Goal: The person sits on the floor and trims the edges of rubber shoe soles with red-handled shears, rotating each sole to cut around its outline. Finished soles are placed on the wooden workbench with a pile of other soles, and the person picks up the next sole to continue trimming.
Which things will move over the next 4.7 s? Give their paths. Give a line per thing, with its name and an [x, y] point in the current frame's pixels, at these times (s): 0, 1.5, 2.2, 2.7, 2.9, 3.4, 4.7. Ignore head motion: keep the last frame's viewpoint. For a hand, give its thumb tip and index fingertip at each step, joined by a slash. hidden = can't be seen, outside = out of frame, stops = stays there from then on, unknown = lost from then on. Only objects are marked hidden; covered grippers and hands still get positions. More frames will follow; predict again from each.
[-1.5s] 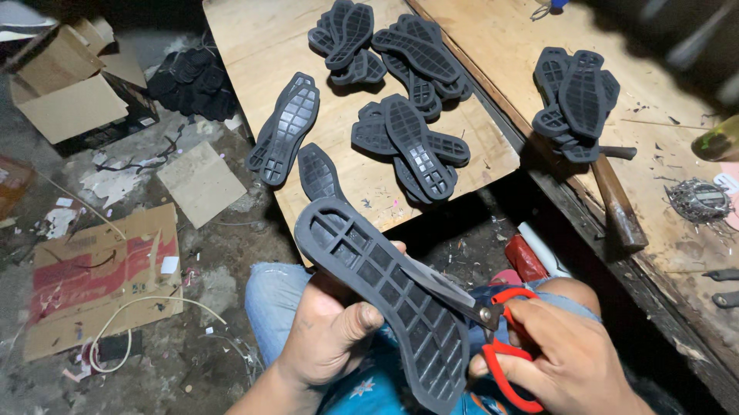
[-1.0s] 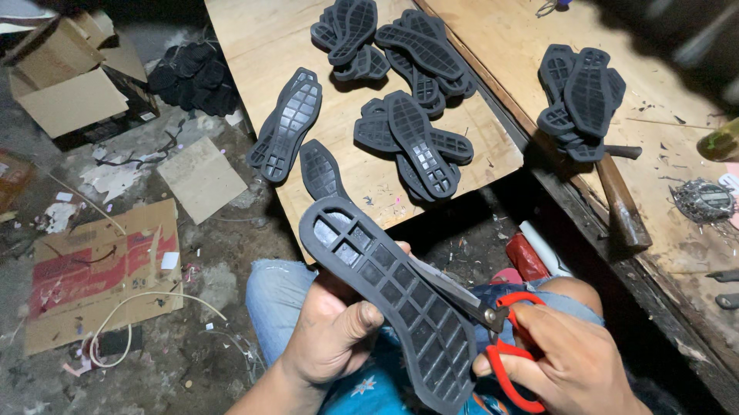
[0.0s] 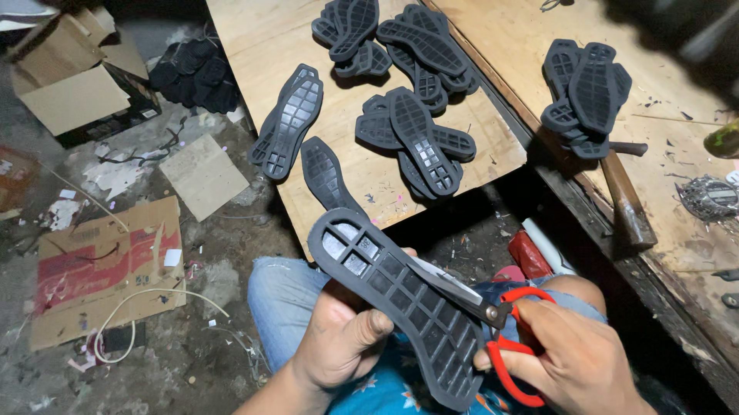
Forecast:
black rubber shoe sole: [402, 297] [411, 294] [413, 297] [414, 299] [416, 303] [418, 304] [355, 253]
red-handled shears: [492, 312] [496, 309] [492, 311] [491, 310] [491, 309] [489, 309] [489, 298]
left hand: [385, 317]/[406, 260] [408, 325]/[416, 272] [409, 333]/[418, 293] [416, 341]/[423, 296] [419, 347]/[425, 296] [418, 348]/[425, 296] [399, 286]/[341, 203]
right hand: [484, 364]/[501, 308] [501, 354]/[515, 310] [501, 354]/[516, 312] [499, 359]/[516, 314] [493, 353]/[511, 310] [493, 357]/[510, 320] [482, 343]/[511, 301]

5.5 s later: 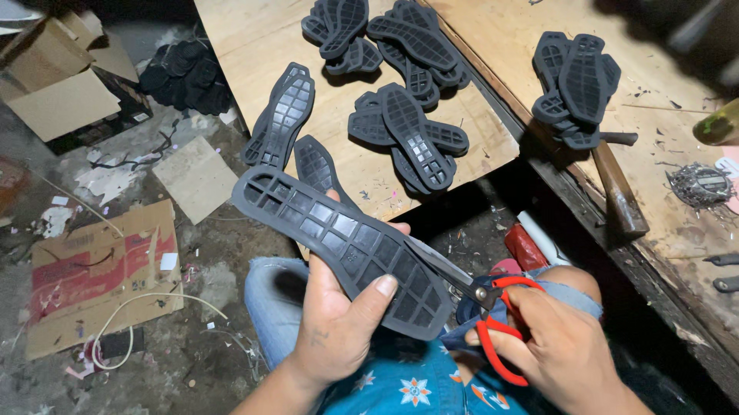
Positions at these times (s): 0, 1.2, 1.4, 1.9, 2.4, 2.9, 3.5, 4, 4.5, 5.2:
black rubber shoe sole: [346, 246] [368, 250] [371, 253] [384, 259] [442, 305] [395, 259] [390, 273] [391, 271] [382, 272] [401, 283]
red-handled shears: [482, 294] [482, 296] [482, 295] [481, 291] [497, 272] [492, 283] [461, 301] [483, 297] [465, 302] [469, 303]
left hand: [390, 282]/[342, 199] [402, 305]/[379, 217] [403, 307]/[383, 219] [413, 319]/[400, 231] [417, 282]/[417, 232] [389, 273]/[400, 249] [374, 261]/[380, 245] [377, 273]/[384, 245] [359, 266]/[362, 231] [384, 281]/[389, 248]
right hand: [481, 338]/[502, 296] [480, 342]/[503, 299] [482, 344]/[501, 300] [482, 340]/[504, 303] [466, 326]/[459, 289] [478, 333]/[462, 280] [461, 336]/[472, 300] [479, 333]/[477, 296] [457, 349]/[474, 309] [459, 348]/[484, 303]

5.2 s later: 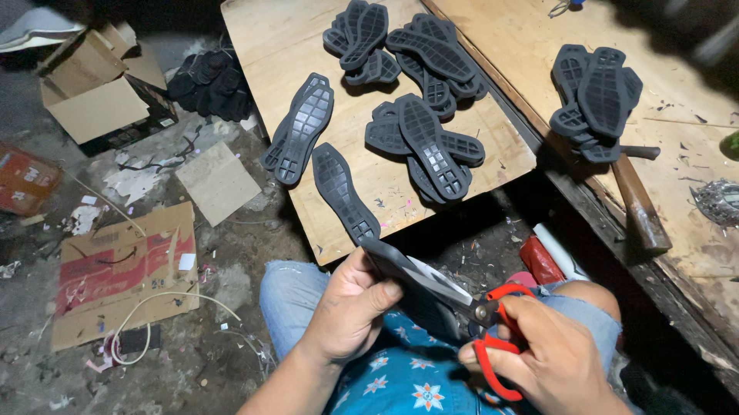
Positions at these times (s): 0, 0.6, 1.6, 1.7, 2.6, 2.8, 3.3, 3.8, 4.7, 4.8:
black rubber shoe sole: [413, 290] [416, 297] [413, 298] [413, 298] [401, 294] [408, 299] [411, 305] [418, 297] [382, 334] [383, 338]
red-handled shears: [482, 314] [484, 316] [496, 322] [496, 322] [512, 334] [509, 333] [502, 330] [462, 331] [513, 298] [515, 299]
left hand: [397, 287]/[402, 255] [400, 292]/[407, 278] [396, 295]/[401, 274] [396, 296]/[403, 274] [389, 297]/[405, 262] [395, 303]/[411, 267] [402, 308]/[417, 272] [402, 277]/[400, 226] [362, 269]/[427, 242] [363, 272]/[430, 245]
right hand: [471, 360]/[497, 315] [475, 361]/[495, 314] [486, 370]/[504, 324] [489, 371]/[505, 322] [518, 390]/[534, 348] [511, 383]/[535, 339] [498, 378]/[518, 335] [452, 383]/[462, 332] [507, 340]/[545, 292] [508, 341]/[546, 293]

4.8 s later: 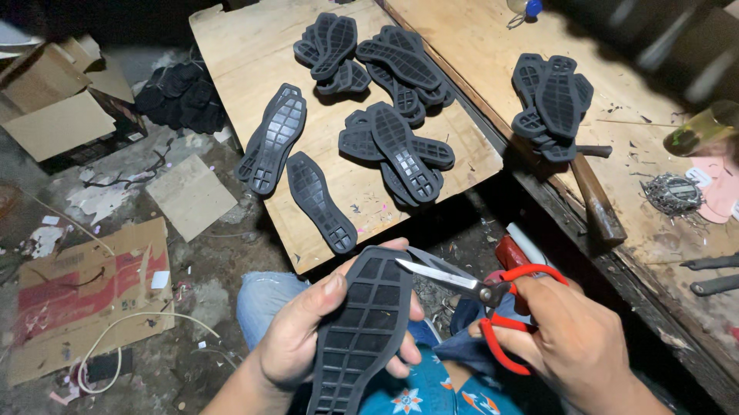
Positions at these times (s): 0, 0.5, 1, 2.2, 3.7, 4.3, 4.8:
black rubber shoe sole: [358, 339] [354, 346] [352, 350] [361, 352] [362, 281] [244, 283] [288, 267]
red-handled shears: [486, 294] [492, 301] [489, 303] [485, 303] [422, 323] [469, 319] [467, 319]
left hand: [335, 275]/[402, 246] [342, 279]/[407, 262] [345, 285]/[410, 280] [356, 291]/[409, 328] [356, 293]/[362, 259] [327, 298]/[329, 273] [322, 292]/[325, 262]
right hand: [481, 335]/[514, 286] [497, 339]/[520, 295] [493, 338]/[519, 301] [496, 343]/[518, 301] [421, 385]/[408, 341] [464, 369]/[483, 313] [462, 370]/[476, 318]

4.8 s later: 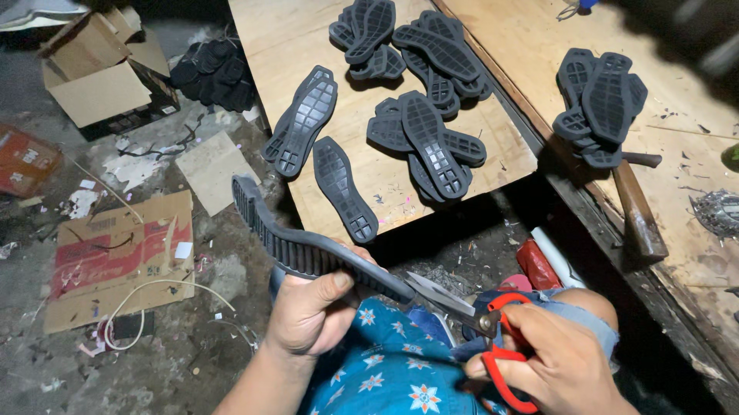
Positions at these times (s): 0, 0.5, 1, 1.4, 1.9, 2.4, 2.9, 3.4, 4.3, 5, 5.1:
black rubber shoe sole: [309, 252] [315, 252] [305, 249] [314, 250] [320, 260] [346, 273] [346, 256] [338, 252] [350, 247] stops
red-handled shears: [485, 323] [483, 329] [485, 327] [484, 327] [489, 315] [492, 299] [473, 311] [471, 326] [471, 315] [465, 315] [465, 315]
left hand: [342, 280]/[347, 251] [345, 277]/[353, 250] [348, 279]/[358, 256] [355, 280]/[365, 255] [368, 291]/[383, 269] [411, 326]/[424, 305] [372, 272]/[374, 252] [363, 275]/[366, 257] [379, 278]/[382, 259] [376, 282]/[380, 265] [378, 285]/[382, 264]
right hand: [475, 373]/[495, 323] [477, 381]/[493, 337] [489, 382]/[495, 335] [486, 379]/[502, 336] [482, 364]/[499, 324] [474, 352]/[471, 293] [467, 366]/[474, 308] [473, 379]/[494, 344] [467, 366]/[488, 323] [465, 364]/[489, 329] [466, 364]/[485, 322]

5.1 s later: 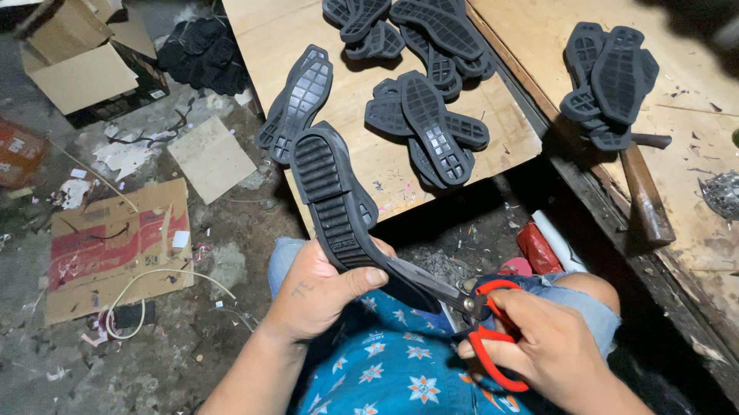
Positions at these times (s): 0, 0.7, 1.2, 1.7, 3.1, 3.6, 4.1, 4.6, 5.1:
black rubber shoe sole: [350, 239] [395, 278] [429, 292] [407, 274] [407, 280] [411, 284] [418, 294] [424, 288] [430, 296]
red-handled shears: [469, 304] [487, 287] [495, 297] [489, 288] [488, 287] [488, 285] [490, 284] [498, 277] [504, 277]
left hand: [381, 277]/[385, 256] [411, 286]/[411, 263] [344, 228]/[410, 213] [385, 258]/[385, 220] [389, 260]/[388, 220] [396, 266]/[397, 229] [404, 277]/[408, 236] [416, 282]/[421, 234] [426, 284]/[435, 241]
right hand: [470, 352]/[489, 311] [490, 331]/[458, 301] [463, 353]/[448, 288] [475, 334]/[510, 287] [483, 329]/[510, 297] [485, 326]/[522, 305] [484, 328]/[520, 297] [493, 324]/[529, 289] [503, 325]/[534, 292]

